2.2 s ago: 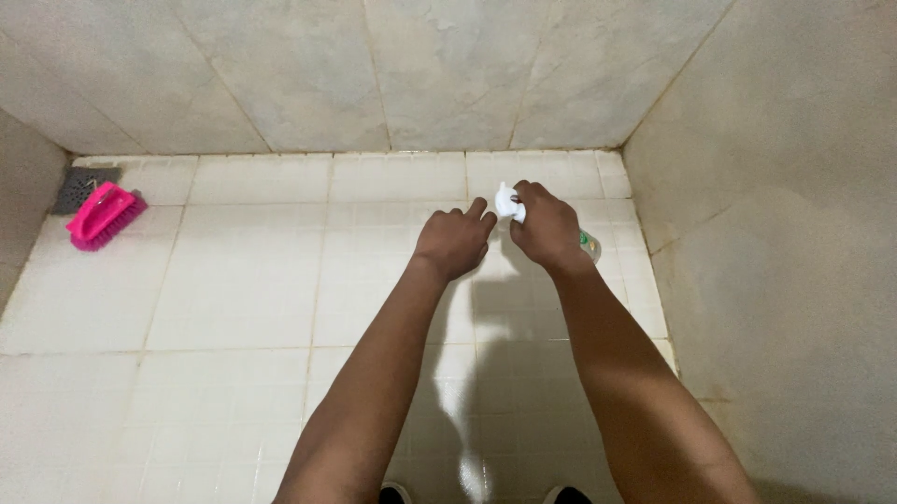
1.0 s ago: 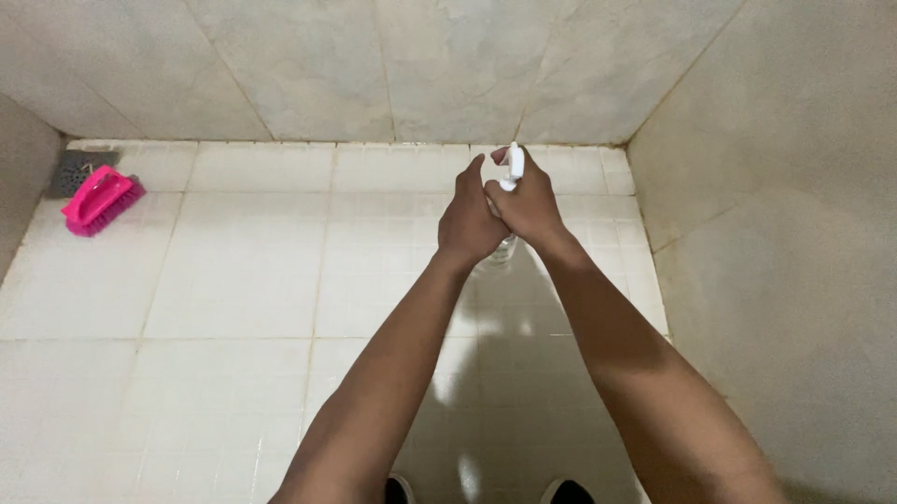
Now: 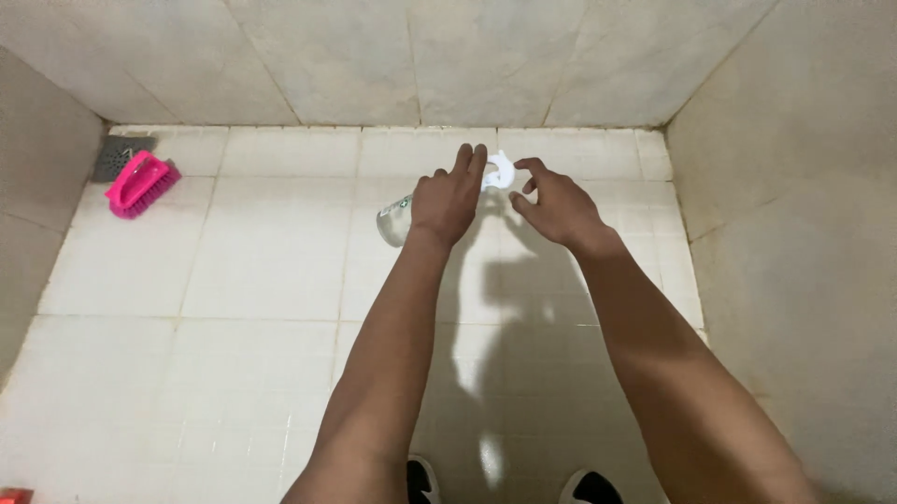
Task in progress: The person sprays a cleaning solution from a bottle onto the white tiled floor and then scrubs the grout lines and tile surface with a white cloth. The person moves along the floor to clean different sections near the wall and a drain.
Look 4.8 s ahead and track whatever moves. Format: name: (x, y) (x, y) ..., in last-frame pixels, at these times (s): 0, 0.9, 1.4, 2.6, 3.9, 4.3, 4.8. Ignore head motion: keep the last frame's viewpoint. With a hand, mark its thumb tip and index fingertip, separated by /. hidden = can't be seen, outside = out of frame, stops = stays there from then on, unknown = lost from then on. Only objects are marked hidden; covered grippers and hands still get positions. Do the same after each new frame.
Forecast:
clear spray bottle with white trigger: (440, 200) (434, 208) (431, 210) (370, 216) (389, 218) stops
left hand: (462, 193)/(474, 149) (457, 201)/(468, 169) (457, 198)/(464, 169) (396, 195)/(394, 169) (413, 201)/(413, 178) (415, 199)/(412, 176) (408, 202)/(404, 173)
right hand: (512, 198)/(521, 164) (510, 203)/(514, 175) (499, 201)/(504, 172) (428, 205)/(435, 169) (444, 201)/(447, 174) stops

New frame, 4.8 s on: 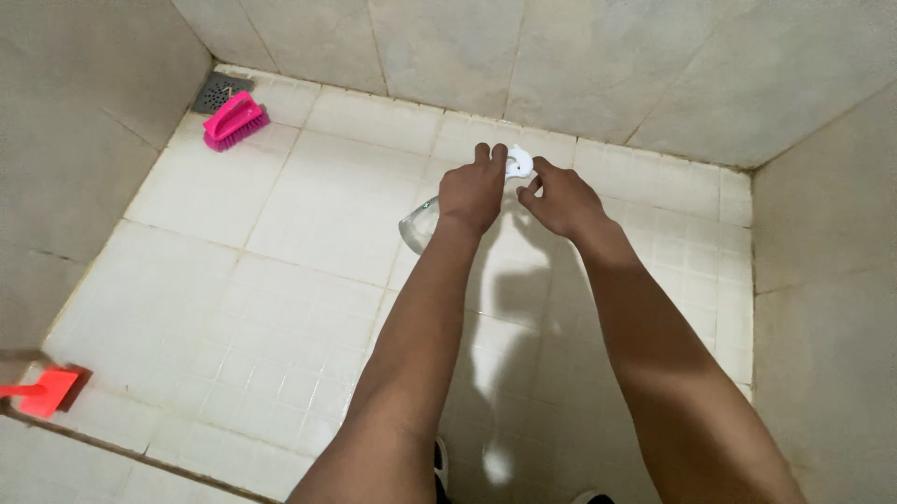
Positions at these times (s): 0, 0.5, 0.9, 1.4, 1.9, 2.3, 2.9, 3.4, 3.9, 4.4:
clear spray bottle with white trigger: (462, 199) (448, 205) (459, 210) (480, 206) (548, 215) (539, 222) (519, 224) (354, 249) (344, 218) (293, 219)
left hand: (489, 187)/(493, 158) (475, 197)/(479, 175) (482, 199)/(485, 176) (499, 204)/(508, 170) (581, 217)/(582, 173) (572, 225)/(573, 191) (541, 222)/(547, 191) (379, 229)/(376, 208) (369, 200)/(369, 176) (319, 205)/(324, 177)
right hand: (521, 194)/(533, 170) (521, 197)/(526, 175) (528, 201)/(535, 181) (542, 208)/(552, 189) (578, 244)/(598, 218) (564, 265)/(576, 229) (576, 252)/(590, 226) (486, 242)/(491, 213) (448, 238)/(448, 209) (436, 233)/(436, 202)

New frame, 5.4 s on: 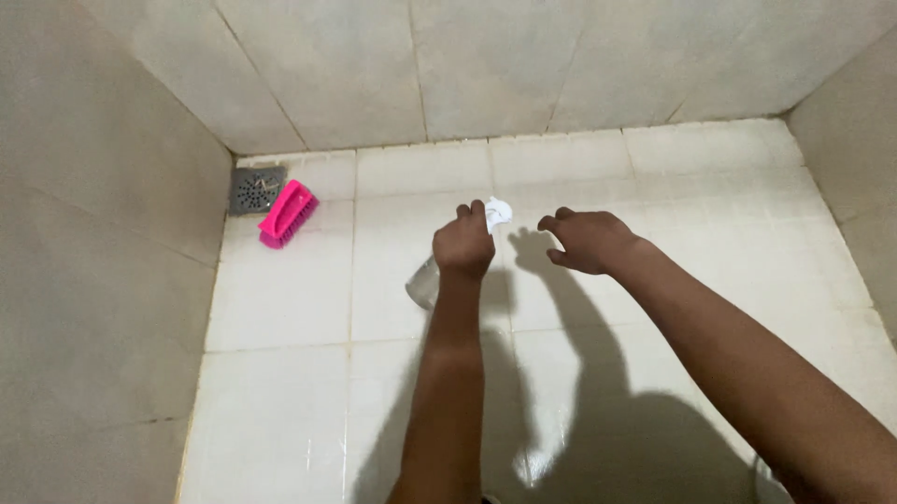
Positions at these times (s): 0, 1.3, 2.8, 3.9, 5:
clear spray bottle with white trigger: (455, 255) (395, 257) (386, 251) (400, 242) (379, 255)
left hand: (479, 230)/(473, 214) (431, 243)/(414, 209) (403, 233)/(401, 208) (419, 224)/(416, 193) (395, 235)/(391, 209)
right hand: (553, 255)/(545, 226) (480, 257)/(469, 225) (478, 253)/(471, 236) (480, 259)/(475, 241) (484, 259)/(478, 243)

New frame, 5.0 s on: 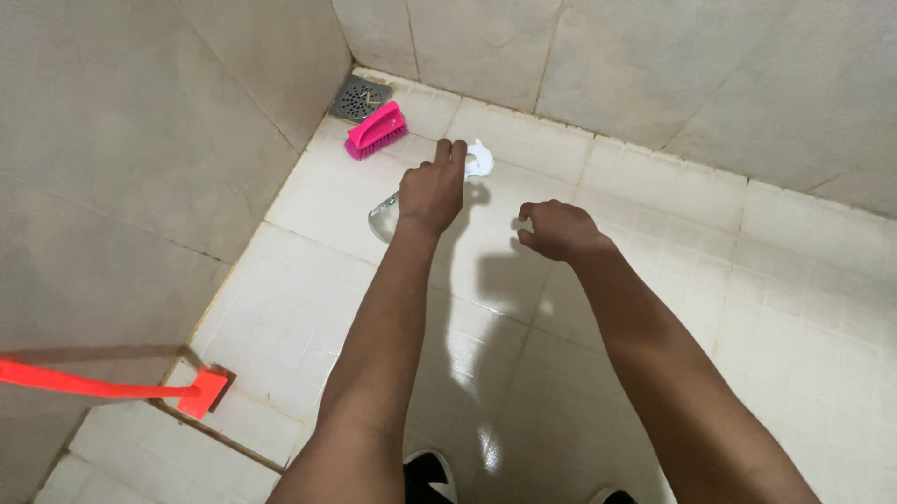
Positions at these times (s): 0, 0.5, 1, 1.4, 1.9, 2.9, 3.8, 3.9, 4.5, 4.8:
clear spray bottle with white trigger: (428, 192) (463, 183) (523, 189) (563, 192) (575, 211) (617, 222) (596, 225) (588, 224) (553, 240) (557, 233)
left hand: (449, 179)/(453, 154) (492, 176)/(481, 138) (548, 151)/(526, 120) (552, 169)/(526, 141) (541, 196)/(536, 168) (519, 208)/(533, 177) (525, 206)/(541, 194) (517, 202)/(535, 188) (497, 202)/(511, 188) (501, 202)/(515, 189)
right hand: (523, 235)/(525, 220) (482, 227)/(496, 176) (497, 192)/(523, 146) (535, 192)/(555, 138) (548, 215)/(551, 163) (579, 209)/(577, 186) (557, 218)/(552, 185) (553, 218)/(547, 183) (528, 243)/(529, 184) (540, 234)/(538, 182)

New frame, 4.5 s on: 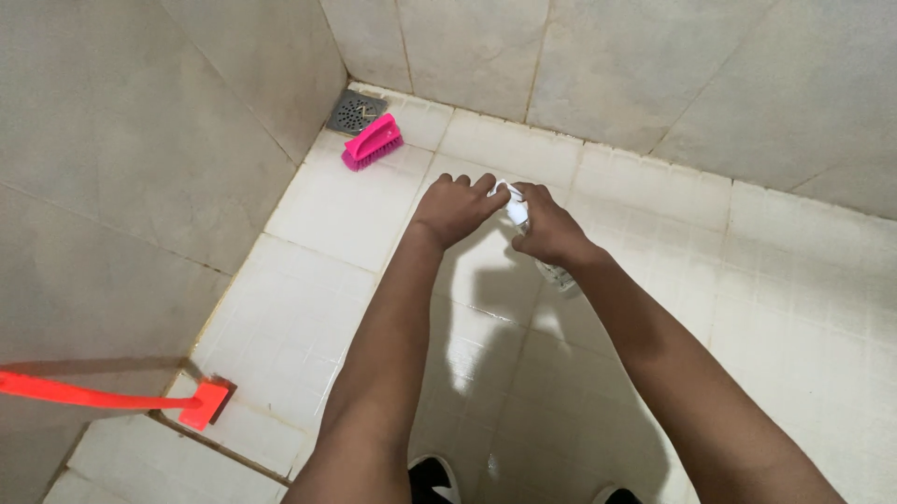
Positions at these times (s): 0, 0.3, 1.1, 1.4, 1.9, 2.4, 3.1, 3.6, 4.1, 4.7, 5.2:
clear spray bottle with white trigger: (540, 241) (544, 234) (616, 220) (609, 221) (610, 227) (609, 230) (603, 221) (600, 221) (586, 216) (523, 195) (494, 188)
left hand: (483, 206)/(497, 191) (487, 206)/(501, 192) (501, 222)/(502, 208) (495, 221)/(496, 210) (500, 226)/(502, 211) (502, 227)/(505, 211) (501, 229)/(502, 212) (496, 225)/(495, 213) (468, 222)/(465, 210) (427, 219)/(424, 206) (413, 216)/(409, 190)
right hand: (516, 245)/(515, 187) (527, 235)/(523, 185) (585, 223)/(582, 180) (581, 223)/(574, 181) (583, 226)/(572, 191) (584, 227)/(572, 198) (581, 218)/(559, 178) (572, 224)/(557, 185) (559, 216)/(544, 187) (497, 199)/(471, 168) (467, 196)/(443, 167)

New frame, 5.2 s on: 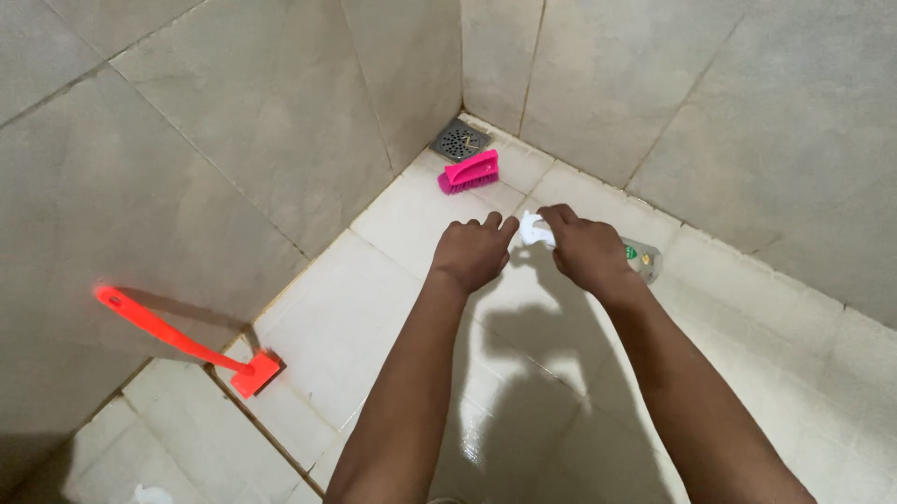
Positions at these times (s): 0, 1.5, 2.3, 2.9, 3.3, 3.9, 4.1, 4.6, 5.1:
clear spray bottle with white trigger: (591, 248) (584, 258) (593, 256) (608, 257) (622, 270) (692, 306) (703, 321) (714, 343) (714, 346)
left hand: (502, 255)/(505, 229) (506, 257)/(504, 234) (510, 256)/(508, 232) (519, 255)/(522, 234) (539, 255)/(542, 237) (594, 274)/(597, 254) (609, 284)/(614, 265) (625, 297)/(630, 279) (624, 301)/(629, 283)
right hand: (561, 249)/(544, 216) (554, 257)/(536, 226) (563, 251)/(543, 218) (575, 258)/(566, 230) (587, 264)/(583, 238) (661, 289)/(662, 252) (672, 301)/(668, 269) (681, 321)/(684, 298) (683, 323)/(685, 304)

